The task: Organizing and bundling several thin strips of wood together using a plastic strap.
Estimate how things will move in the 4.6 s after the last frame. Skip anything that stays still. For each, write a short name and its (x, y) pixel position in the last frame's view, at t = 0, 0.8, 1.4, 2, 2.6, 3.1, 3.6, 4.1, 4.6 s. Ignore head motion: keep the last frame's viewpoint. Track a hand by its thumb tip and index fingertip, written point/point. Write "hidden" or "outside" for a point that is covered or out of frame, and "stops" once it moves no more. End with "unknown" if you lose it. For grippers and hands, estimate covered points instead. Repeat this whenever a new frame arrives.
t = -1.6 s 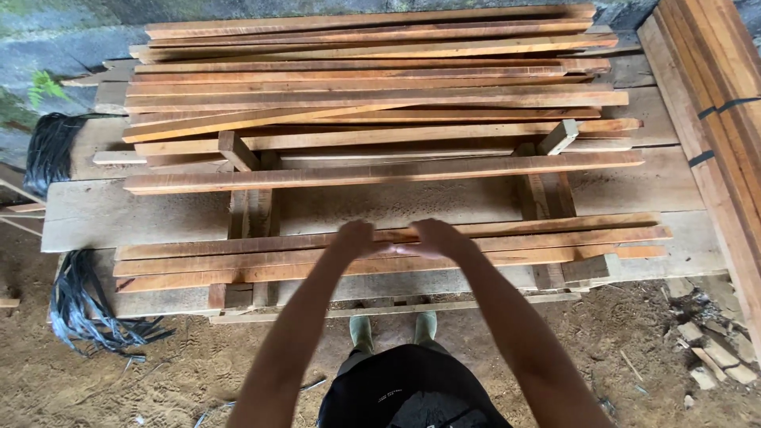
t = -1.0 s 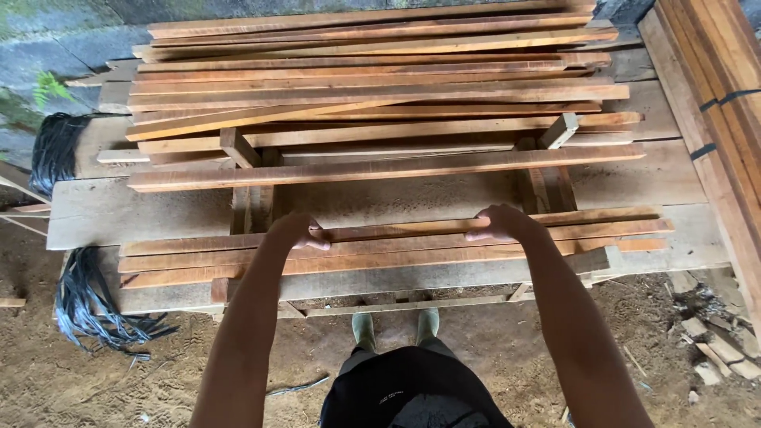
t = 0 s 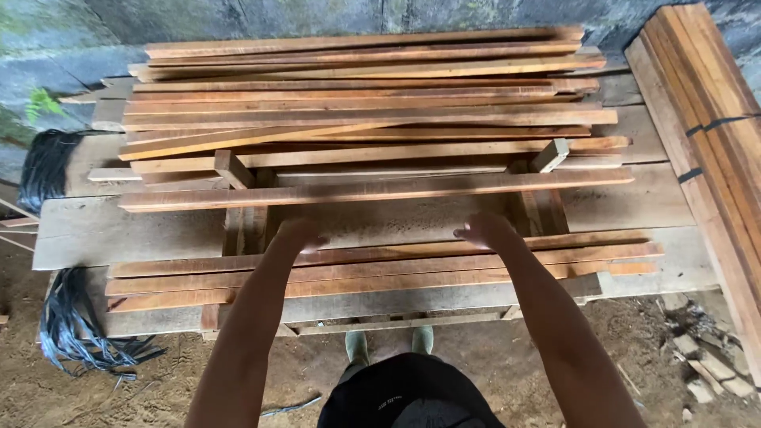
long thin wooden strip: (378, 188) (377, 184) (380, 190) (384, 200) (383, 219) (382, 228) (378, 236) (390, 237) (391, 238)
left hand: (329, 240)/(318, 232) (331, 201)/(315, 183) (326, 192)/(316, 190) (326, 204)/(313, 199) (325, 220)/(312, 214) (324, 231)/(312, 225) (350, 236)/(333, 222) (345, 233)/(341, 233) (345, 234)/(338, 232)
right hand: (456, 231)/(470, 235) (437, 188)/(450, 172) (435, 182)/(449, 182) (435, 191)/(454, 192) (438, 210)/(457, 207) (443, 224)/(462, 225) (409, 239)/(431, 230) (436, 231)/(446, 236) (445, 230)/(453, 232)

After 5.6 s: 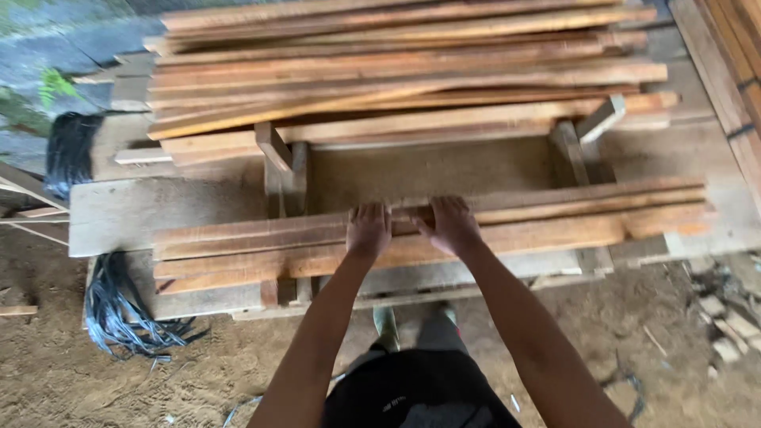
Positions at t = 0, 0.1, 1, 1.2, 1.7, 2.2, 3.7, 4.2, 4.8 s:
left hand: (388, 212)/(381, 204) (389, 215)/(381, 207) (392, 254)/(384, 227) (391, 255)/(383, 225) (296, 246)/(306, 229) (244, 267)/(243, 240) (203, 252)/(185, 229) (201, 249)/(184, 229) (223, 270)/(189, 230)
right hand: (414, 221)/(433, 206) (414, 222)/(431, 206) (417, 256)/(431, 224) (412, 260)/(428, 230) (331, 262)/(343, 230) (281, 244)/(314, 215) (287, 237)/(316, 217) (285, 236)/(314, 215) (288, 247)/(300, 216)

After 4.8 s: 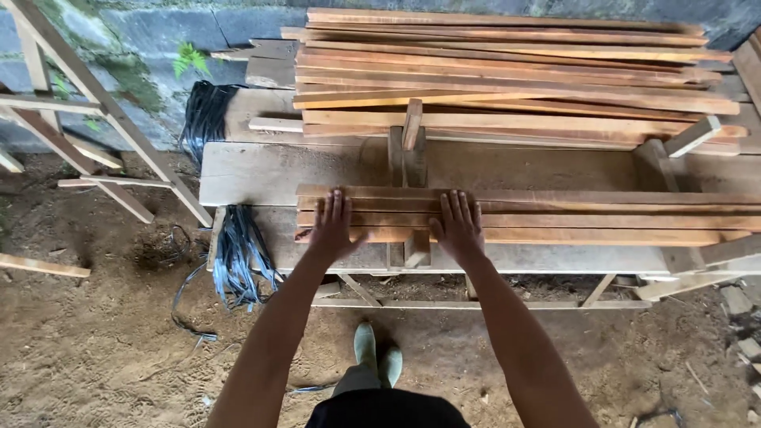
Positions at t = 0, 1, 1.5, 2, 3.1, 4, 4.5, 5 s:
black plastic strap: hidden hidden hidden hidden (387, 193) (408, 193) (396, 154) (410, 135)
left hand: (372, 232)/(347, 192) (360, 258)/(350, 207) (262, 229)/(248, 224) (254, 227)/(244, 230) (377, 211)/(374, 202) (375, 179)/(391, 185) (351, 148)/(362, 151) (356, 125)/(366, 132)
right hand: (434, 219)/(446, 193) (385, 217)/(402, 200) (387, 221)/(405, 208) (389, 219)/(404, 216) (424, 175)/(385, 188) (443, 202)/(434, 216) (513, 176)/(507, 173) (528, 151)/(526, 146)

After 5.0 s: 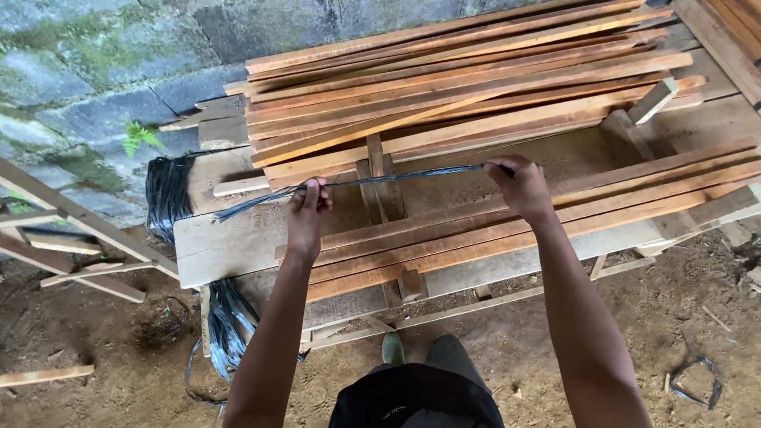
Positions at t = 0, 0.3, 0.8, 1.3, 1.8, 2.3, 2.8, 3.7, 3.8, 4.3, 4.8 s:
black plastic strap: (369, 180) (375, 184) (416, 176) (486, 153) (505, 134) (477, 167) (460, 200) (480, 202) (478, 205) (474, 216) (479, 236)
left hand: (311, 183)/(324, 187) (353, 182)/(365, 186) (416, 176)/(424, 178) (429, 166)/(433, 169) (418, 187)/(425, 191) (480, 257)/(485, 256) (468, 276)/(467, 259) (455, 291)/(464, 273) (457, 290)/(467, 275) (461, 288)/(461, 280) (458, 300)/(462, 301)
right hand: (488, 168)/(484, 162) (453, 171)/(446, 162) (438, 184)/(433, 171) (503, 145)/(498, 149) (505, 131)/(503, 133) (484, 161)/(481, 162) (468, 199)/(455, 198) (463, 210)/(470, 214) (468, 217)/(471, 213) (478, 235)/(478, 222) (491, 279)/(490, 261)

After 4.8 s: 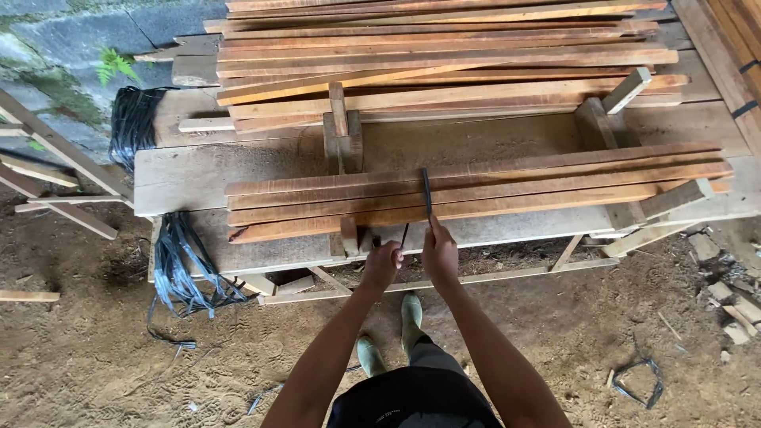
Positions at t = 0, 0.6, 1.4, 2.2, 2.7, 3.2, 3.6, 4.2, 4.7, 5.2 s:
black plastic strap: (426, 190) (406, 193) (386, 178) (388, 185) (384, 178) (382, 175) (383, 172) (384, 173) (381, 181) (382, 183)
left hand: (400, 250)/(404, 253) (379, 263)/(381, 262) (391, 203)/(390, 205) (376, 138)/(385, 148) (377, 149)/(379, 142) (383, 148)/(375, 144) (388, 149)/(383, 146) (390, 147)/(388, 143) (389, 157)/(391, 168) (396, 164)/(385, 168)
right hand: (429, 230)/(431, 214) (405, 227)/(402, 218) (394, 200)/(393, 198) (408, 140)/(400, 146) (404, 144)/(397, 144) (402, 143)/(402, 142) (400, 138)/(399, 135) (397, 146)/(392, 142) stops

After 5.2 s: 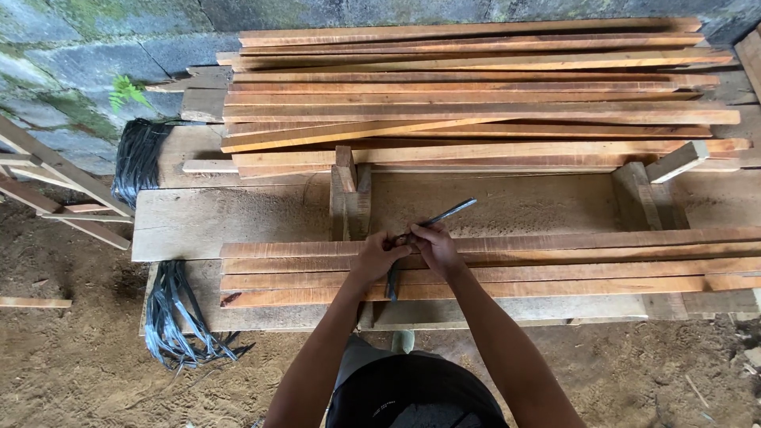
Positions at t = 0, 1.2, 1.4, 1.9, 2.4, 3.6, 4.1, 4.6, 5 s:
left hand: (411, 249)/(399, 248) (394, 232)/(394, 233) (394, 232)/(392, 234) (396, 235)/(392, 234) (386, 228)/(386, 229) (391, 231)/(386, 229) (388, 229)/(385, 236) (389, 244)/(384, 250) (389, 243)/(383, 245)
right hand: (416, 226)/(413, 226) (413, 229)/(409, 223) (413, 228)/(409, 222) (414, 218)/(411, 219) (414, 216)/(409, 224) (407, 218)/(405, 224) (397, 222)/(396, 229) (398, 218)/(402, 224) (398, 216)/(400, 221)

